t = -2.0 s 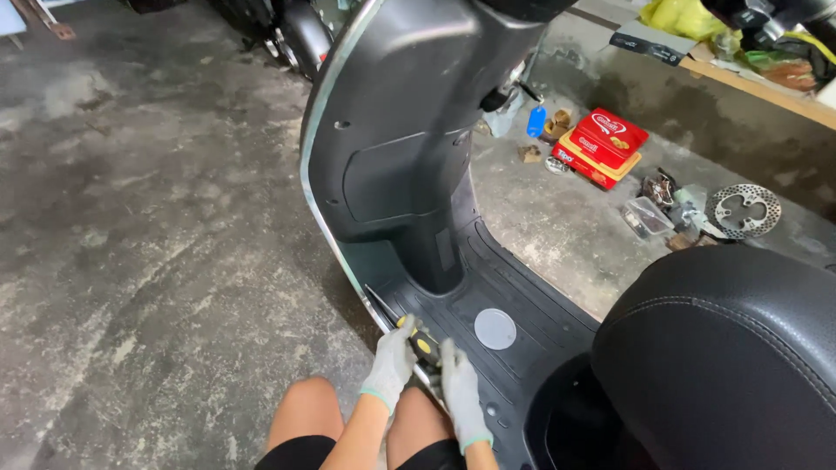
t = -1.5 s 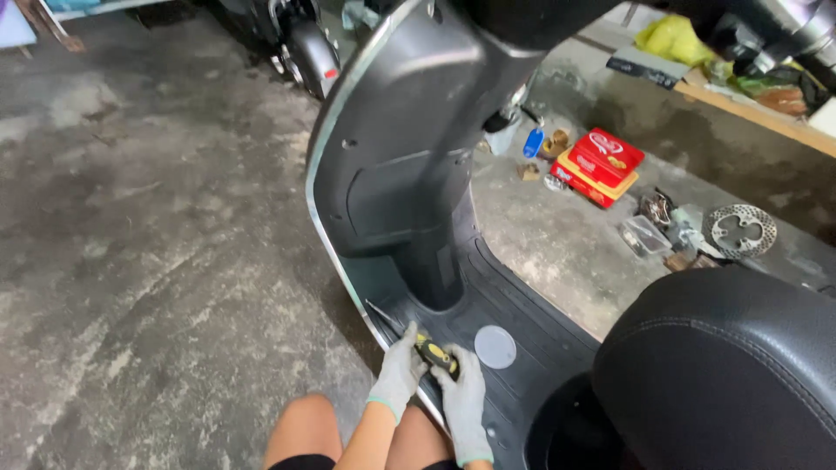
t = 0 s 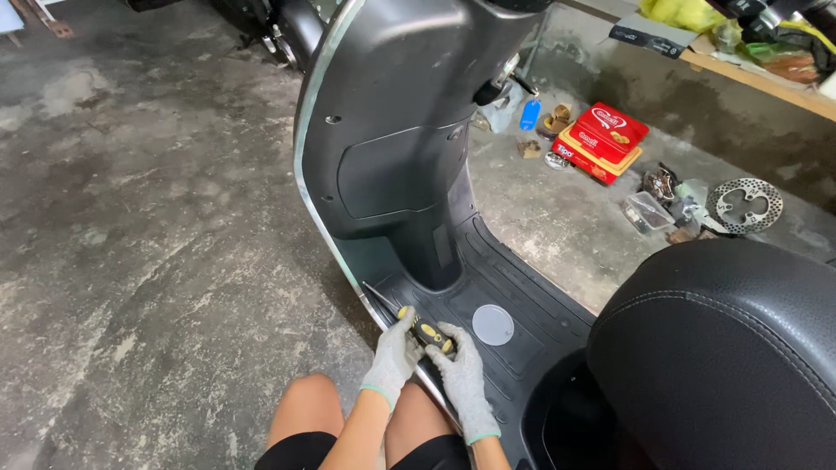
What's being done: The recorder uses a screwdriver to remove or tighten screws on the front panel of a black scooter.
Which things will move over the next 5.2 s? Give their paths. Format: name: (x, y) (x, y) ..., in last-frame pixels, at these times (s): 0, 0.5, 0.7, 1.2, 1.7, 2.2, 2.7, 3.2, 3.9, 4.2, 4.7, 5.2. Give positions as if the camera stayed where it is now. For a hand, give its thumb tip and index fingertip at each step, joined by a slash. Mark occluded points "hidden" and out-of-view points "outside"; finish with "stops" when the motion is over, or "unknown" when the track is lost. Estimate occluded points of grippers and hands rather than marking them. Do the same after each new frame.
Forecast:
yellow and black screwdriver: (409, 319) (404, 316) (410, 313) (406, 318) (398, 321) (402, 314) (406, 308) (406, 308) (411, 318) (419, 323) (448, 357) (471, 386)
left hand: (410, 311)/(415, 316) (401, 315)/(414, 307) (398, 312)/(417, 310) (397, 314)/(412, 318) (383, 318)/(407, 318) (406, 312)/(415, 313) (402, 310)/(414, 310) (407, 311)/(419, 305) (366, 287)/(364, 280) (372, 285)/(371, 283) (404, 308)/(406, 301) (415, 321)/(417, 303)
right hand: (430, 349)/(439, 329) (443, 328)/(425, 347) (432, 337)/(438, 323) (427, 341)/(439, 328) (423, 336)/(429, 338) (433, 336)/(447, 323) (427, 328)/(442, 326) (441, 317)/(427, 344) (419, 329)/(421, 345) (426, 338)/(430, 342) (456, 371)/(463, 379) (481, 408)/(477, 412)

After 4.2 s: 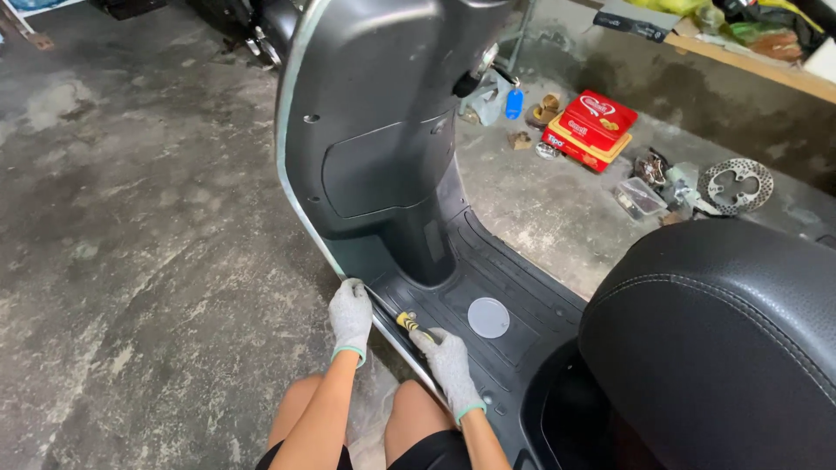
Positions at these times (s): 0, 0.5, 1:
yellow and black screwdriver: (406, 320) (437, 352) (462, 380)
left hand: (358, 284)/(358, 282) (392, 306)/(394, 298) (403, 318)/(405, 300)
right hand: (414, 334)/(418, 338) (445, 366)/(454, 374) (471, 402)/(469, 405)

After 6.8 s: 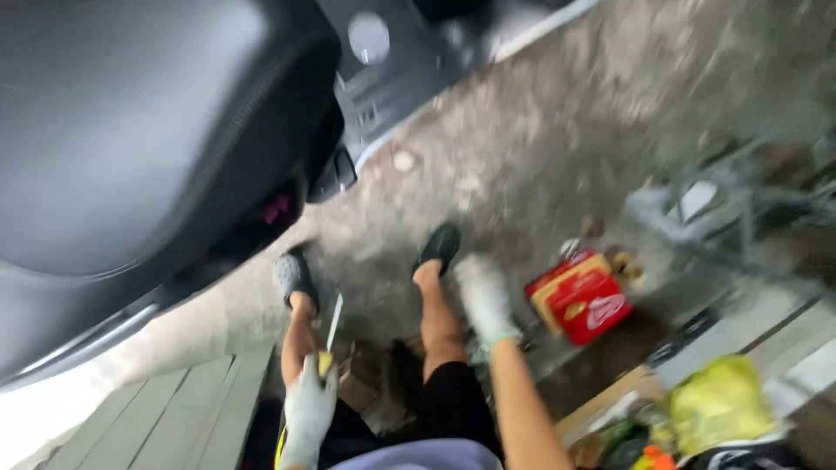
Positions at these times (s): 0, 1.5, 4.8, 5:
yellow and black screwdriver: (325, 358) (360, 298) outside outside
small wooden stool: (362, 376) (379, 386) hidden hidden
left hand: (331, 370)/(314, 355) (361, 310)/(352, 297) outside outside
right hand: (491, 271)/(493, 273) (373, 351)/(365, 350) (508, 216)/(499, 188) (598, 106)/(582, 73)

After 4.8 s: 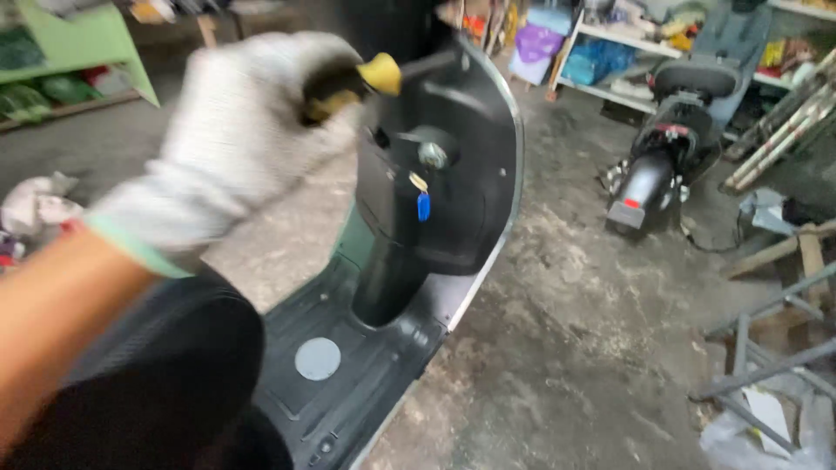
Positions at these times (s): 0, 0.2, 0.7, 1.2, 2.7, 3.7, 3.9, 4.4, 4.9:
yellow and black screwdriver: (378, 74) (387, 75) (405, 85) (408, 93) (393, 76) (399, 71) (388, 79) (397, 84) (404, 90)
left hand: (365, 114)/(355, 68) (373, 107)/(369, 60) (388, 108)/(386, 63) (373, 133)/(399, 81) (352, 91)/(366, 30) (352, 38)/(324, 99) (357, 117)/(332, 64) (371, 82)/(318, 96) (364, 126)/(342, 82)
right hand: (438, 426)/(415, 397) (451, 265)/(426, 252) (446, 83)/(424, 80) (442, 91)/(421, 86) (427, 72)/(406, 57) (416, 74)/(390, 54) (410, 71)/(387, 68) (422, 86)/(391, 83) (429, 90)/(393, 77)

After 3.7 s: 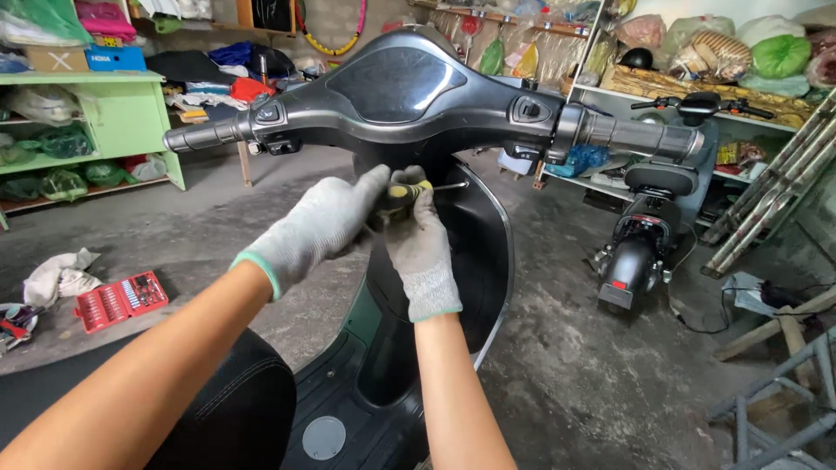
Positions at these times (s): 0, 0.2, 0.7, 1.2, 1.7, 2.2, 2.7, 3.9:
yellow and black screwdriver: (419, 191) (411, 195) (417, 199) (423, 203) (426, 204) (427, 207) (418, 209) (417, 197)
left hand: (388, 174)/(362, 211) (389, 226)/(371, 188) (400, 203)/(360, 211) (394, 232)/(378, 201) (404, 227)/(375, 214) (416, 241)/(382, 210) (402, 244)/(379, 199) (407, 199)/(384, 213)
right hand: (432, 191)/(412, 177) (427, 187)/(408, 184) (436, 197)/(411, 194) (442, 201)/(414, 191) (443, 202)/(419, 188) (431, 215)/(416, 208) (421, 224)/(415, 212) (474, 199)/(470, 185)

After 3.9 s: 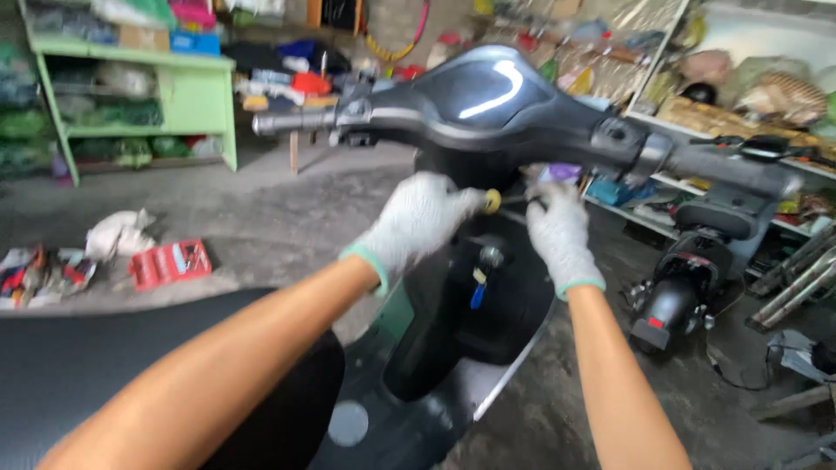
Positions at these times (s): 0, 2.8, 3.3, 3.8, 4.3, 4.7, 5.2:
yellow and black screwdriver: (490, 201) (484, 302) (481, 299) (480, 299) (473, 293) (467, 288) (470, 294)
left hand: (482, 202)/(453, 212) (484, 317)/(469, 307) (481, 315)/(468, 302) (475, 320)/(462, 306) (462, 283)/(454, 320) (459, 319)/(437, 285) (444, 290)/(441, 341)

